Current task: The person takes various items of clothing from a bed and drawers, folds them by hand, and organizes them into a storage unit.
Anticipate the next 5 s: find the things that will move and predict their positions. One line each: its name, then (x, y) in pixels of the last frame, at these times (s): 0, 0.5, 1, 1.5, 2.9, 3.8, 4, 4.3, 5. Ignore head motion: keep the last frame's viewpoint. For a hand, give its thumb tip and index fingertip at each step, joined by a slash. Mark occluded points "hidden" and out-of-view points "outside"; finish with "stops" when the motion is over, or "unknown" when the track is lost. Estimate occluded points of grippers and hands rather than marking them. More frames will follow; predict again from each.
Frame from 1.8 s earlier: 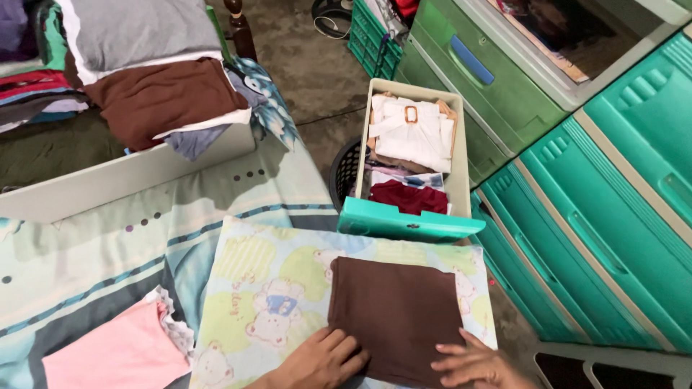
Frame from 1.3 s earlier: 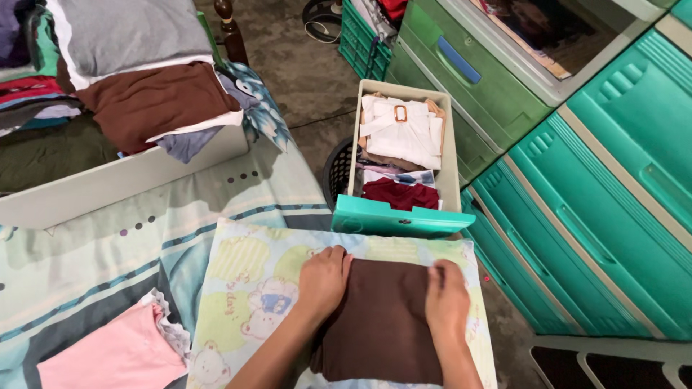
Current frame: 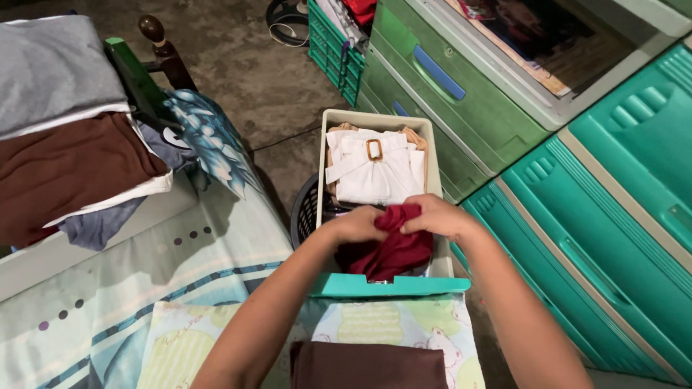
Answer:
dark red garment: (389, 246) (434, 276) outside outside (364, 366) (364, 366) hidden hidden hidden
pink garment with white lace trim: outside outside outside outside outside outside outside outside (363, 359)
white butterfly-print shirt: (376, 242) (376, 242) (376, 242) (376, 242) (376, 242) (376, 242) (376, 242) (376, 242) (391, 248)
left hand: (388, 243)/(394, 228) (409, 258)/(416, 185) outside/(350, 356) outside/(319, 343) outside outside/(213, 388) outside/(309, 353) outside/(277, 338) (368, 233)/(366, 231)
right hand: (403, 231)/(395, 220) (396, 237)/(430, 239) (468, 359)/(459, 350) outside outside outside/(356, 370) outside/(448, 376) outside/(466, 363) (409, 210)/(406, 210)

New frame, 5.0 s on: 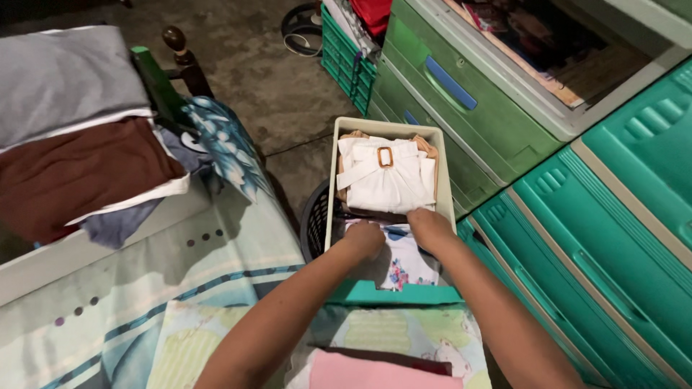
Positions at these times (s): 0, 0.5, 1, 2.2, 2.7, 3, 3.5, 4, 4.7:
white butterfly-print shirt: (400, 259) (397, 257) (399, 260) (411, 244) (426, 207) (404, 239) (390, 252) (390, 256) (388, 270)
left hand: (377, 243)/(375, 241) (370, 245)/(373, 237) (367, 232)/(368, 229) (380, 243)/(389, 215) (360, 201)/(366, 177) (364, 235)/(347, 201) (363, 245)/(362, 245) (354, 265)/(368, 231) (304, 362)/(293, 341)
right hand: (418, 221)/(416, 221) (432, 262)/(425, 258) (419, 224)/(417, 222) (449, 240)/(435, 218) (473, 206)/(468, 195) (433, 243)/(435, 223) (422, 239)/(426, 225) (420, 280)/(412, 236) (497, 367)/(482, 370)

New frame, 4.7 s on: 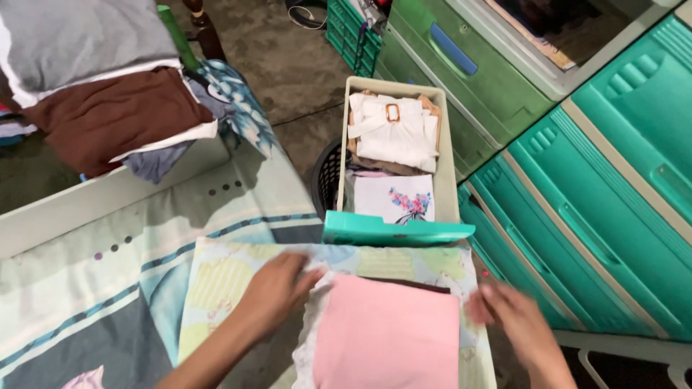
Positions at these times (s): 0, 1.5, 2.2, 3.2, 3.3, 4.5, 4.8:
pink garment with white lace trim: (384, 333) (398, 196) (396, 196) (486, 153) stops
small beige drawer with teal front: (397, 168) (397, 168) (397, 168) (416, 170) (447, 163) outside outside
left hand: (322, 272)/(311, 260) (379, 197)/(346, 166) (380, 226)/(371, 185) (366, 152)/(365, 145) (393, 137)/(393, 128) outside outside
right hand: (485, 286)/(472, 293) (419, 195)/(423, 181) (416, 223)/(413, 184) (471, 173)/(468, 157) (511, 171)/(506, 151) outside outside

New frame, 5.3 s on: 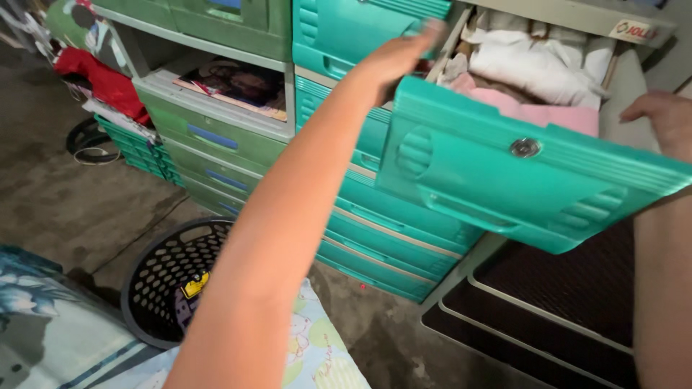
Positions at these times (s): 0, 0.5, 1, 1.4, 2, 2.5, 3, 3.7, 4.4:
small beige drawer with teal front: (535, 124) (533, 124) (540, 91) (538, 79) (518, 82) stops
wide teal drawer of pale clothes: (395, 211) (395, 211) (395, 211) (395, 211) (395, 211) (374, 183) (369, 216) (386, 211) (385, 198)
wide teal drawer of printed shirts: (389, 243) (389, 243) (389, 243) (389, 243) (389, 243) (389, 243) (389, 243) (389, 243) (345, 215)
left hand: (437, 22)/(438, 45) (492, 183)/(514, 147) (492, 128)/(528, 67) (491, 119)/(519, 59) (353, 261)/(340, 229) (347, 264)/(342, 232) (352, 269)/(342, 231) (350, 283)/(338, 239) (329, 261)/(305, 227)
right hand: (637, 199)/(629, 177) (618, 159)/(665, 117) (556, 89)/(593, 44) (545, 91)/(573, 67) (390, 240)/(396, 228) (390, 208)/(389, 208) (381, 257)/(380, 250) (387, 228)/(385, 225) (377, 245)/(377, 245)

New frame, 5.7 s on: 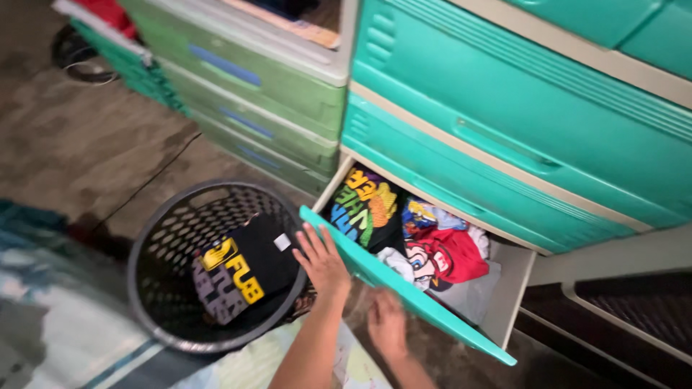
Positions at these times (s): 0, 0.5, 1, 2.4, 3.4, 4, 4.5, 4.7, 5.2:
wide teal drawer of printed shirts: (411, 276) (409, 284) (422, 288) (415, 278) stops
black round laundry basket: (220, 265) (213, 261) (199, 250) stops
red Mario T-shirt: (446, 257) (446, 257) (446, 257) (479, 300) outside outside outside stops
black T-shirt with multicolored lettering: (365, 207) (365, 207) (365, 207) (365, 207) (365, 207) (365, 207) (365, 207) (367, 222) (369, 228)
left hand: (330, 256)/(320, 226) (295, 259)/(292, 247) (325, 245)/(323, 216) (435, 272)/(442, 277) outside outside outside/(385, 341) (348, 347)/(340, 314) (350, 351)/(345, 326)
right hand: (374, 306)/(372, 296) (376, 288)/(391, 275) (379, 304)/(389, 291) (491, 279)/(496, 262) outside outside (386, 257)/(385, 251) (352, 234)/(361, 224) (399, 229)/(401, 217)

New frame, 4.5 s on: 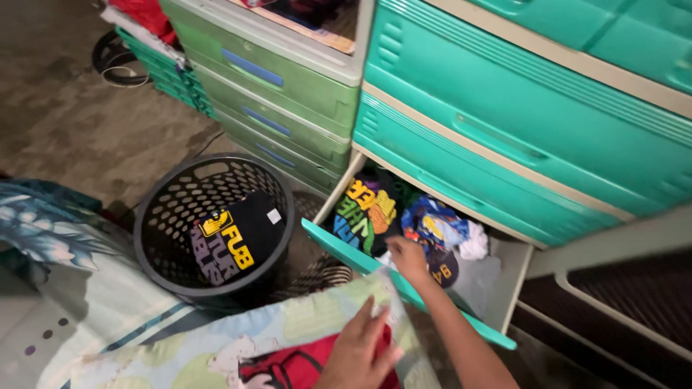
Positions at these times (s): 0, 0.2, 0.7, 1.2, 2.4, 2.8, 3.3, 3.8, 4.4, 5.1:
red Mario T-shirt: (308, 365) (308, 365) (308, 365) outside outside outside outside stops
left hand: (400, 351)/(386, 307) (352, 314)/(346, 284) (353, 315)/(350, 293) outside outside outside (179, 340)/(147, 308) (331, 257)/(318, 244) (224, 260)/(205, 268) (217, 250)/(220, 247)
right hand: (389, 246)/(388, 240) (358, 225)/(366, 216) (402, 223)/(404, 212) (411, 326)/(421, 355) outside outside (260, 320)/(254, 306) (389, 246)/(389, 238) (244, 237)/(244, 225) (239, 257)/(241, 253)

